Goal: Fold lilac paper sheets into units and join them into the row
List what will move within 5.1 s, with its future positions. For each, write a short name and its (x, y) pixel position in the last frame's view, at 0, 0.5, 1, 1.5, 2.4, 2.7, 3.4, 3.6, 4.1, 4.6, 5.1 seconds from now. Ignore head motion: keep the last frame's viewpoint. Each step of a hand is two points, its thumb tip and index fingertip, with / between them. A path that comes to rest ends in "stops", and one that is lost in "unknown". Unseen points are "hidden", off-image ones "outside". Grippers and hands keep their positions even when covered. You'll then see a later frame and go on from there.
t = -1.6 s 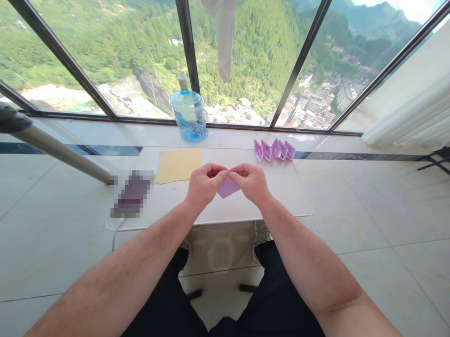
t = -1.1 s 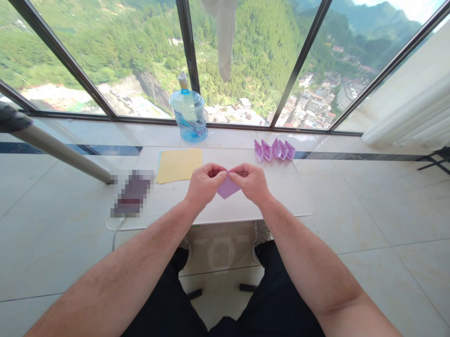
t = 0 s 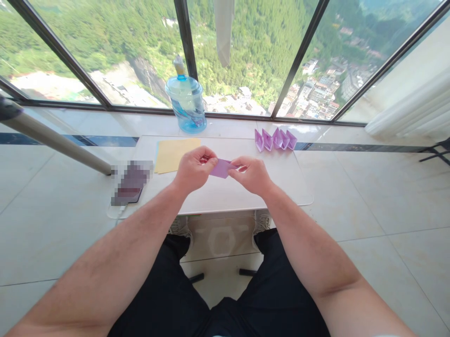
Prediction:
folded lilac paper sheet: (222, 168) (225, 168) (229, 168) (229, 170) (227, 150) (224, 148) (233, 152) (231, 153) (224, 160) (221, 166) (220, 164)
left hand: (216, 160)/(215, 162) (219, 159)/(215, 161) (225, 160)/(222, 159) (221, 165)/(218, 168) (222, 155)/(215, 160) (218, 152)/(212, 158) (226, 157)/(219, 163) (227, 158)/(220, 163) (231, 162)/(229, 158) (228, 160)/(224, 162) (226, 159)/(225, 159)
right hand: (229, 171)/(227, 169) (225, 166)/(229, 156) (228, 160)/(231, 163) (233, 160)/(236, 162) (224, 161)/(229, 162) (226, 157)/(230, 163) (226, 156)/(229, 157) (233, 153)/(235, 159) (227, 161)/(232, 168) (222, 166)/(228, 173) (222, 165)/(225, 169)

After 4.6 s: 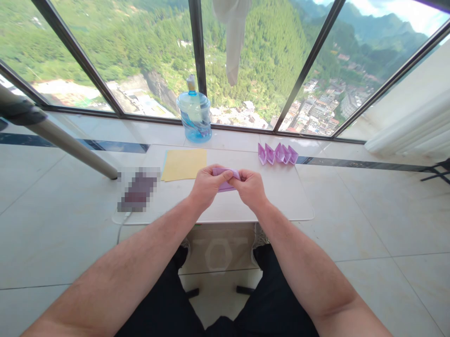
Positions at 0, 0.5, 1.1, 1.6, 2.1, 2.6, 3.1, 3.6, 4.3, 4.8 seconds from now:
left hand: (234, 172)/(230, 174) (232, 171)/(231, 172) (234, 175)/(230, 175) (236, 177)/(232, 177) (238, 176)/(234, 176) (240, 178)/(237, 178) (236, 175)/(233, 173) (235, 173)/(231, 171) (232, 170)/(227, 169) (224, 167)/(219, 165)
right hand: (227, 178)/(233, 184) (227, 177)/(230, 180) (234, 177)/(234, 174) (233, 177)/(235, 170) (234, 173)/(235, 175) (234, 173)/(235, 175) (232, 174)/(234, 175) (234, 173)/(235, 176) (234, 175)/(236, 181) (236, 183)/(234, 172)

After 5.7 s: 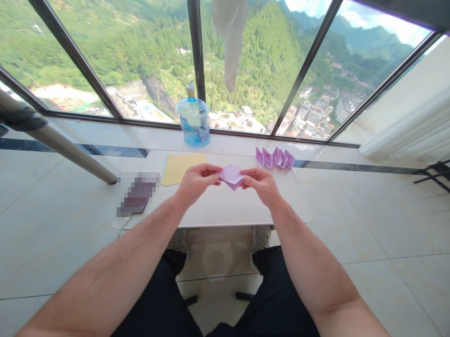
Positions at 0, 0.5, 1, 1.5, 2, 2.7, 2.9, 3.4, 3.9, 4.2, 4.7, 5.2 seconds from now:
right hand: (241, 179)/(239, 174) (241, 177)/(239, 172) (242, 178)/(242, 173) (241, 179)/(240, 175) (244, 178)/(241, 176) (244, 178)/(244, 176) (244, 173)/(246, 175) (244, 169)/(246, 174) (241, 172)/(245, 172) (236, 177)/(240, 175) stops

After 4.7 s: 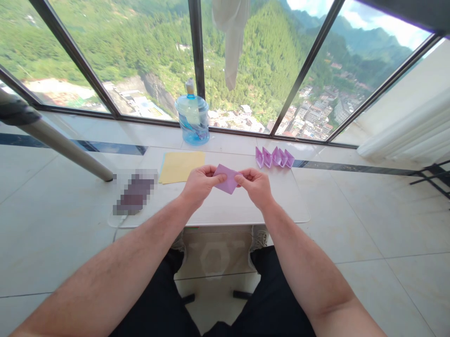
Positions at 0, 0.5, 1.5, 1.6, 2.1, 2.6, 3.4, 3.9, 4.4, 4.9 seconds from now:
left hand: (230, 176)/(225, 174) (228, 174)/(225, 174) (232, 180)/(228, 178) (233, 182)/(229, 179) (233, 182)/(226, 181) (230, 177)/(225, 180) (229, 178)/(224, 183) (225, 180)/(219, 184) (223, 176)/(219, 176) (216, 176)/(218, 164)
right hand: (233, 177)/(236, 177) (236, 176)/(237, 172) (231, 182)/(232, 174) (229, 184)/(230, 176) (231, 181)/(234, 177) (232, 179)/(234, 180) (227, 185)/(228, 185) (228, 185)/(231, 189) (230, 181)/(232, 180) (237, 176)/(237, 163)

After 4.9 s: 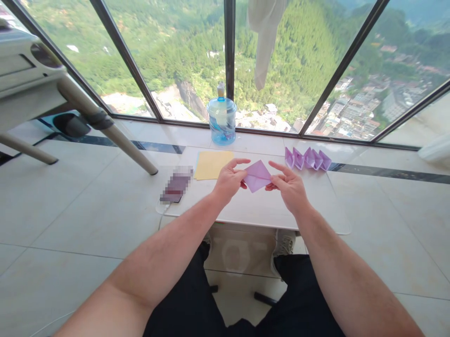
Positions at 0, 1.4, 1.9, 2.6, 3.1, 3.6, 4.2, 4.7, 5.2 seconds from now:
folded lilac paper sheet: (257, 176) (253, 180) (259, 178) (265, 176) (264, 177) (264, 176) (263, 180) stops
left hand: (249, 175)/(251, 162) (261, 176)/(257, 176) (249, 174)/(254, 168) (259, 177)/(254, 177) (260, 178)/(257, 177) (256, 176)/(258, 174) (253, 174)/(255, 171) (259, 174)/(255, 173) (262, 179)/(258, 174)
right hand: (270, 176)/(270, 162) (265, 180)/(265, 174) (270, 181)/(267, 174) (268, 178)/(271, 182) (267, 180)/(268, 184) (272, 176)/(267, 181) (275, 180)/(268, 175) (277, 182)/(271, 181) (265, 181)/(264, 178)

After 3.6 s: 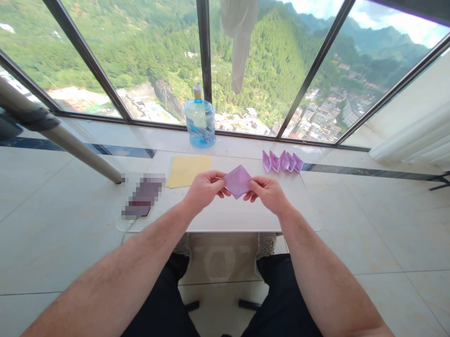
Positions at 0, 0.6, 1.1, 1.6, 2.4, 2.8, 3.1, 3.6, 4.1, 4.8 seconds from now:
left hand: (230, 182)/(233, 179) (227, 180)/(229, 177) (233, 180)/(229, 179) (237, 184)/(233, 180) (234, 182)/(231, 182) (236, 183)/(232, 183) stops

